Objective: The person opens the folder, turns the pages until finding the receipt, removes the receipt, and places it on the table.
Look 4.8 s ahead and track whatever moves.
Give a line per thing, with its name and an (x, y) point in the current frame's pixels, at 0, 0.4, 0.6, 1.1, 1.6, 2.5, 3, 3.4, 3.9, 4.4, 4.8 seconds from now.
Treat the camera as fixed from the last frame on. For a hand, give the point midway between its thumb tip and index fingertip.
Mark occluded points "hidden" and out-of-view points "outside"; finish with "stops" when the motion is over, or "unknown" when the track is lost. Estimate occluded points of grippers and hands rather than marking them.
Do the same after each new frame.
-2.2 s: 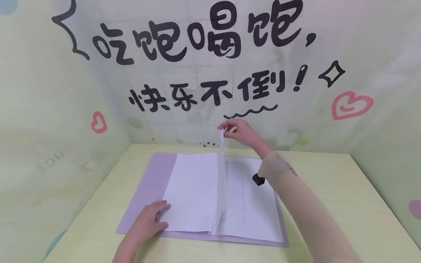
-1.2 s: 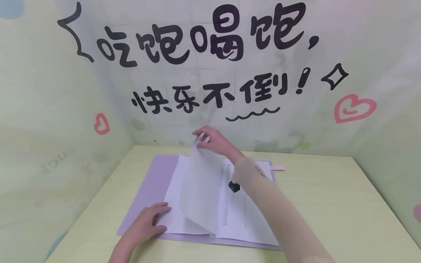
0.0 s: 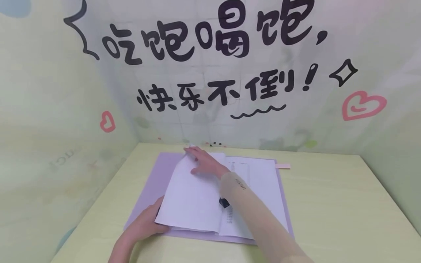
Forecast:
right hand: (182, 160) (182, 164) (182, 166) (183, 169) (183, 174) (184, 175) (184, 175) (184, 175) (187, 169) (216, 154) (245, 152)

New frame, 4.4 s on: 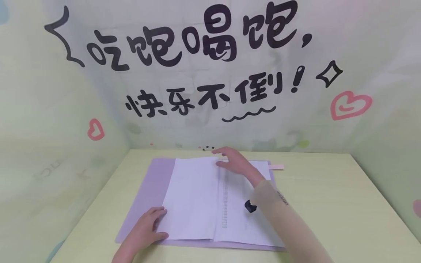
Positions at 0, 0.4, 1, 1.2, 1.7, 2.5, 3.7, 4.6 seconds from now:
white printed sheet: (242, 200) (242, 200) (242, 200) (242, 200) (242, 200) (242, 200) (249, 206) (250, 203)
right hand: (208, 158) (237, 155) (256, 159) (258, 161) (260, 167) (259, 170) (259, 168) (258, 160)

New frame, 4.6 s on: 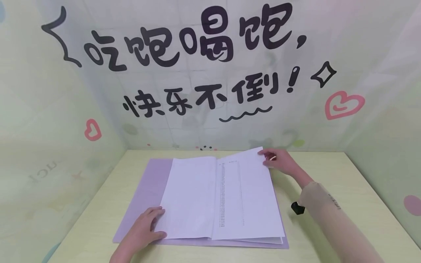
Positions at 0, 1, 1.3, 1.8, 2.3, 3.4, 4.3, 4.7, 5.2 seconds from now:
white printed sheet: (246, 195) (238, 190) (235, 189) (224, 187) (208, 188) (185, 193) (184, 198) stops

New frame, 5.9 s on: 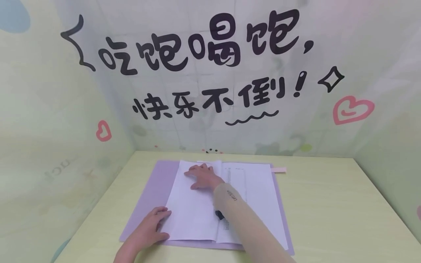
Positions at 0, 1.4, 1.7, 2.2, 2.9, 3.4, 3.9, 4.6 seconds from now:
white printed sheet: (255, 194) (255, 194) (255, 194) (255, 194) (255, 194) (255, 194) (255, 194) (248, 200)
right hand: (182, 180) (206, 156) (220, 152) (245, 154) (262, 164) (260, 172) stops

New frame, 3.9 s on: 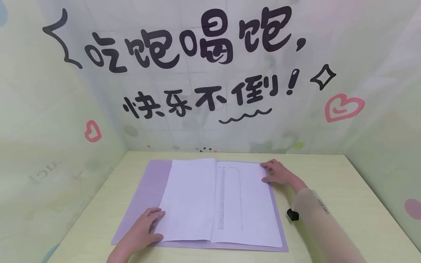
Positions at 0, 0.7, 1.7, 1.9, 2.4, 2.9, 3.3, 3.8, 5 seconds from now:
white printed sheet: (244, 202) (242, 203) (244, 201) (244, 201) (245, 200) (244, 198) (243, 194) (238, 191) (205, 191)
right hand: (255, 171) (254, 173) (256, 172) (256, 171) (257, 170) (256, 165) (252, 157) (240, 144) (193, 142)

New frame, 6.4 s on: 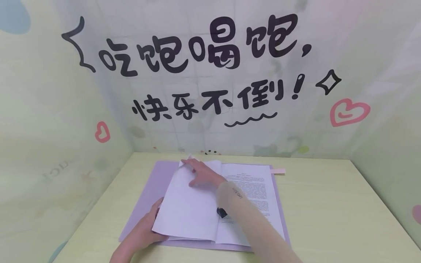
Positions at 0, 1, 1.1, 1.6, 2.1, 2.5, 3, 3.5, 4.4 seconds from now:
left hand: (161, 216) (163, 224) stops
right hand: (180, 172) (179, 179) (180, 181) (180, 184) (181, 185) (180, 185) (181, 185) (180, 182) (208, 158)

